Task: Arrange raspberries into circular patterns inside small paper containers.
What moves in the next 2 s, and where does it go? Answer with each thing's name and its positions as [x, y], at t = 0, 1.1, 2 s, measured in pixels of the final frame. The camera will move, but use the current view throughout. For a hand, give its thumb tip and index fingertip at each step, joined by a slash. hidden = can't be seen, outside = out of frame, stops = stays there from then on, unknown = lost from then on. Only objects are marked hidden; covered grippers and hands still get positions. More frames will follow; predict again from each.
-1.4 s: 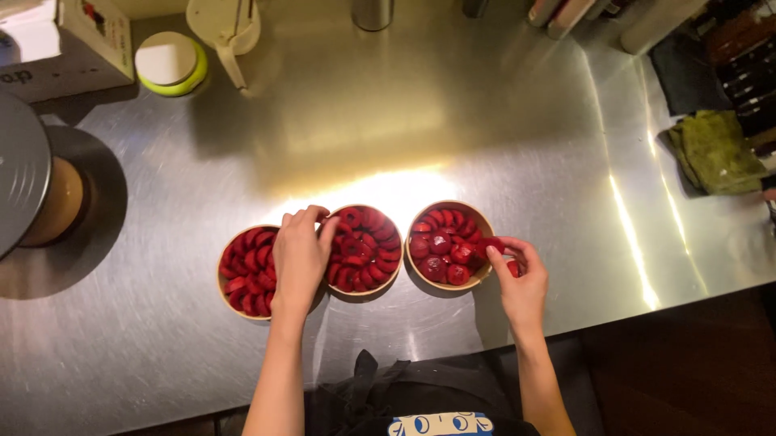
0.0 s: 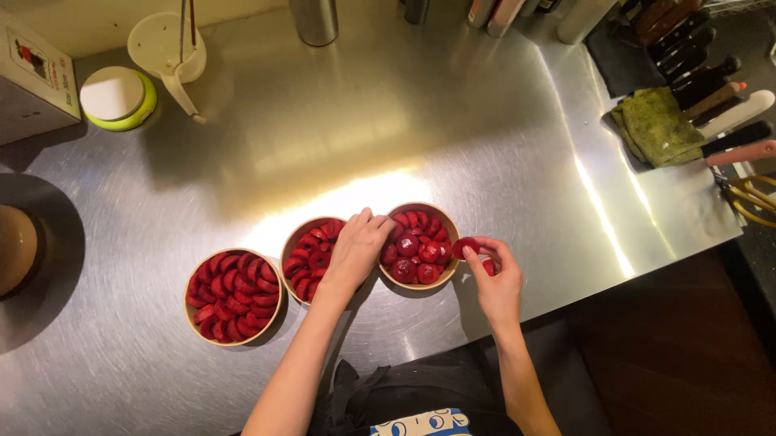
handful of red fruit slices: [469, 249] [482, 244] [441, 220]
red fruit slice: [395, 230] [394, 208] hidden
left hand: [382, 237]/[390, 226] [393, 218]/[388, 197] [260, 233]/[263, 217]
right hand: [467, 251]/[474, 242] [483, 244]/[490, 235] [442, 220]/[448, 213]

